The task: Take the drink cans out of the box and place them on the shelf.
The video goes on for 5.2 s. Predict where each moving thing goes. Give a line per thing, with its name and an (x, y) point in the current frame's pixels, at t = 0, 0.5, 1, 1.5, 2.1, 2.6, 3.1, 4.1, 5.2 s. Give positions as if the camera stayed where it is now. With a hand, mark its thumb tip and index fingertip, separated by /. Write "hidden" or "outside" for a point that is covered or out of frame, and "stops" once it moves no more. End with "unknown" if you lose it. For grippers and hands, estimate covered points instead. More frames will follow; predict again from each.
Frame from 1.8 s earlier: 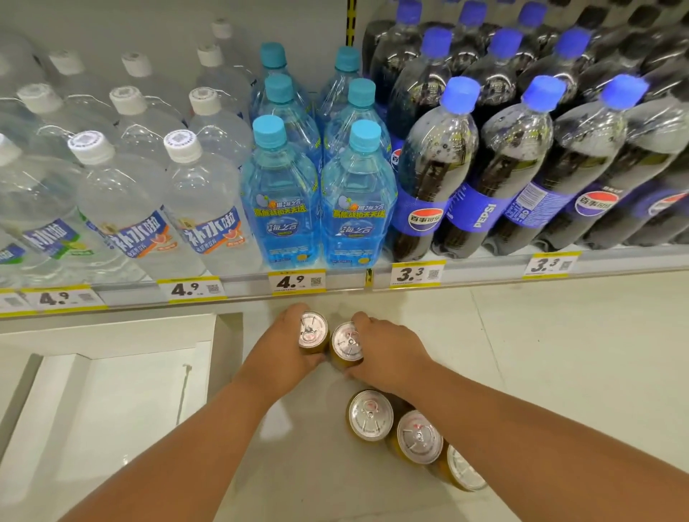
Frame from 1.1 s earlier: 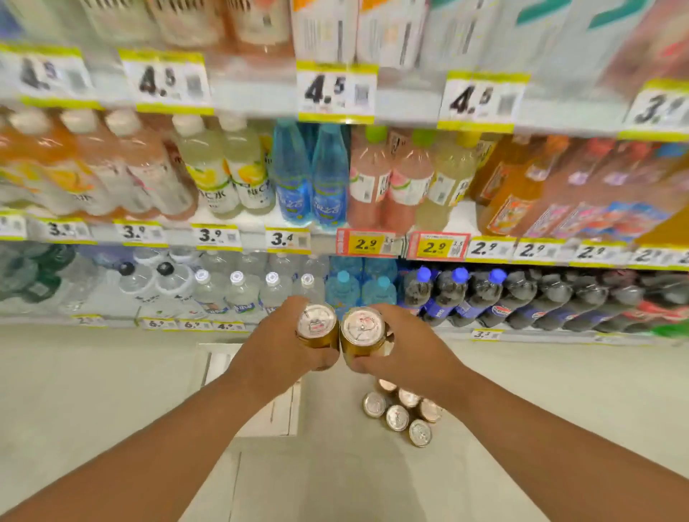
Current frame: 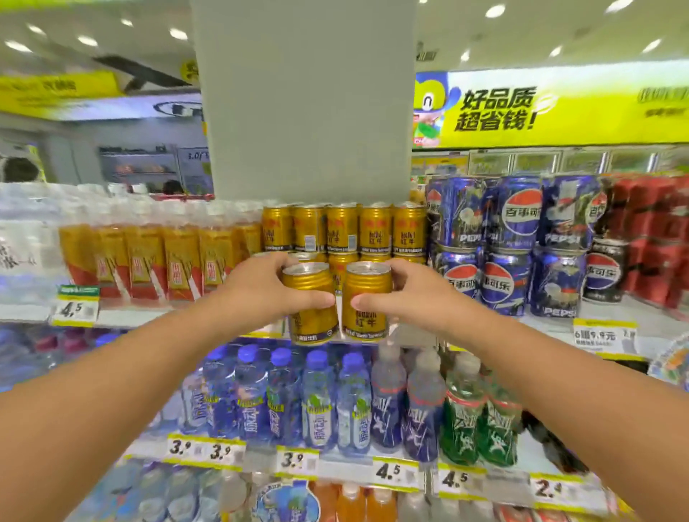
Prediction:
gold Red Bull can: (311, 303) (270, 219) (266, 221) (270, 231) (271, 229) (263, 232) stops
gold Red Bull can: (366, 301) (322, 230) (309, 223) (300, 231) stops
left hand: (339, 299)/(310, 276) (291, 208)/(259, 188) (284, 211)/(251, 193) (281, 221)/(254, 207) (284, 225)/(259, 193) (284, 270)/(271, 227) (340, 374)/(317, 330) outside outside
right hand: (350, 302)/(361, 273) (305, 225)/(327, 210) (290, 216)/(320, 201) (276, 225)/(309, 213) (283, 232)/(321, 219) (305, 276)/(331, 252) (366, 376)/(377, 324) outside outside

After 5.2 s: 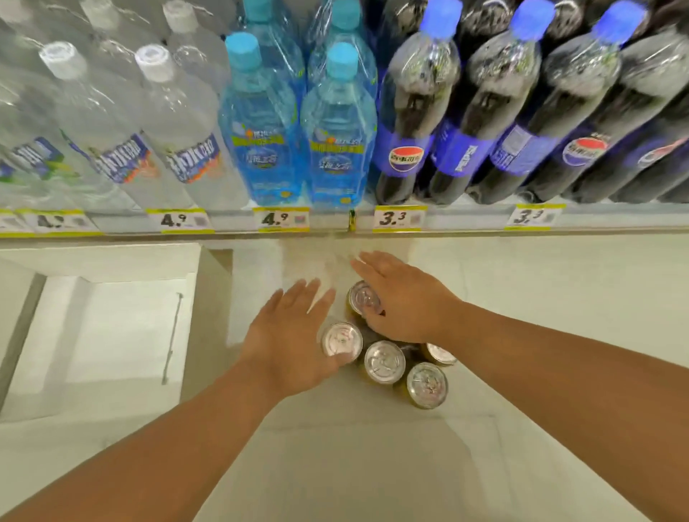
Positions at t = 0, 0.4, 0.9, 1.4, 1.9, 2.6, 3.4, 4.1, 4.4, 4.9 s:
gold Red Bull can: (341, 343) (346, 344) (320, 315) hidden hidden hidden hidden hidden hidden hidden
gold Red Bull can: (364, 299) (363, 301) (361, 273) hidden hidden hidden hidden hidden hidden hidden
left hand: (354, 348)/(334, 279) (359, 369)/(348, 314) (337, 340)/(322, 286) unknown
right hand: (365, 306)/(351, 254) (368, 326)/(353, 267) (351, 303)/(361, 252) unknown

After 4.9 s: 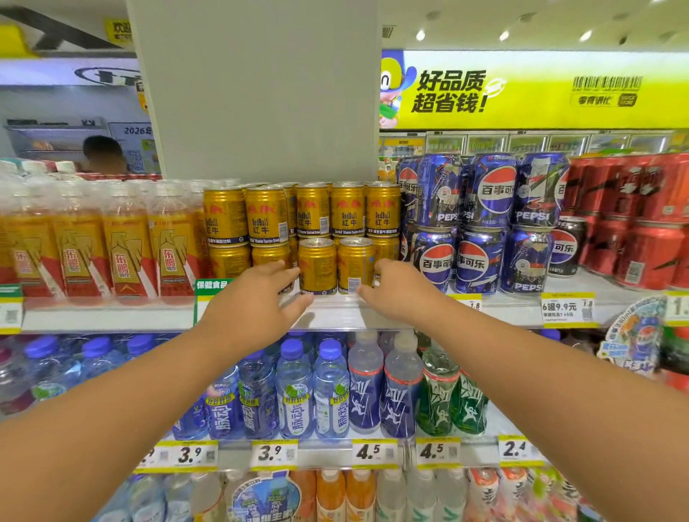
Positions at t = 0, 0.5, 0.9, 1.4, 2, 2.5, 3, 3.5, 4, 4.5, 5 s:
left hand: (312, 295)/(299, 264) (293, 310)/(282, 270) (291, 306)/(280, 267) (291, 308)/(282, 269) (287, 308)/(280, 268) (289, 313)/(283, 270) (293, 325)/(285, 280) (316, 366)/(297, 307) (322, 476)/(311, 405) outside outside
right hand: (358, 282)/(371, 279) (353, 274)/(372, 285) (351, 270)/(369, 279) (299, 262)/(323, 229) (309, 246)/(334, 218) (343, 281)/(359, 273) (349, 295)/(370, 273) (345, 359)/(352, 304) (339, 459)/(351, 396) outside outside

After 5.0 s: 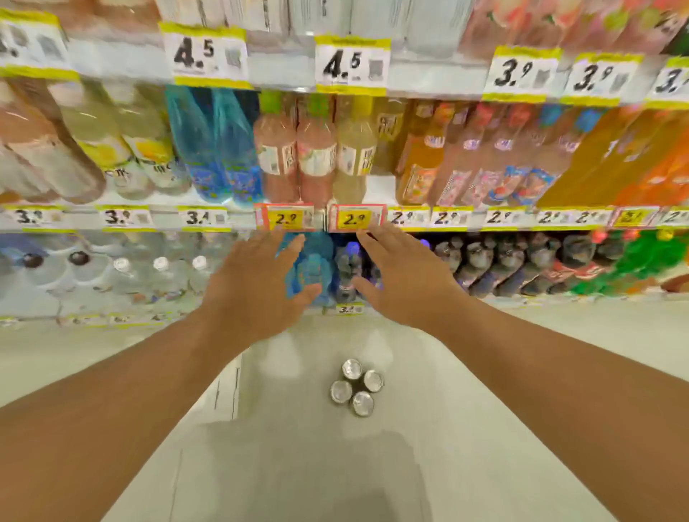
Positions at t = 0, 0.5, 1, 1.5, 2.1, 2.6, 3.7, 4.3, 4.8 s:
gold Red Bull can: (341, 392) (341, 392) (341, 392) (333, 391) (172, 221) hidden hidden hidden hidden
gold Red Bull can: (352, 369) (352, 369) (352, 369) (347, 365) (331, 252) hidden hidden hidden hidden
left hand: (317, 285)/(297, 237) (339, 372)/(325, 336) (353, 413)/(339, 368) (341, 403)/(333, 381) (265, 301)/(228, 245) unknown
right hand: (353, 274)/(361, 226) (350, 358)/(350, 326) (357, 386)/(346, 353) (344, 378)/(347, 354) (313, 284)/(337, 249) unknown

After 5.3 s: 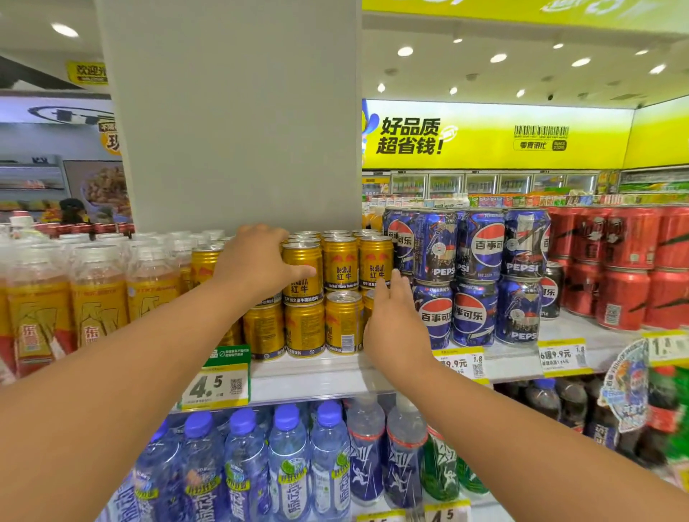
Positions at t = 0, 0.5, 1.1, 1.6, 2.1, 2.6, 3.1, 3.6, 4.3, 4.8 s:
left hand: (318, 267)/(288, 236) (316, 293)/(292, 235) (342, 386)/(311, 330) (338, 513)/(307, 425) outside outside outside outside outside outside
right hand: (374, 317)/(385, 272) (375, 343)/(378, 304) (389, 378)/(385, 323) (392, 485)/(390, 410) outside outside outside outside outside outside

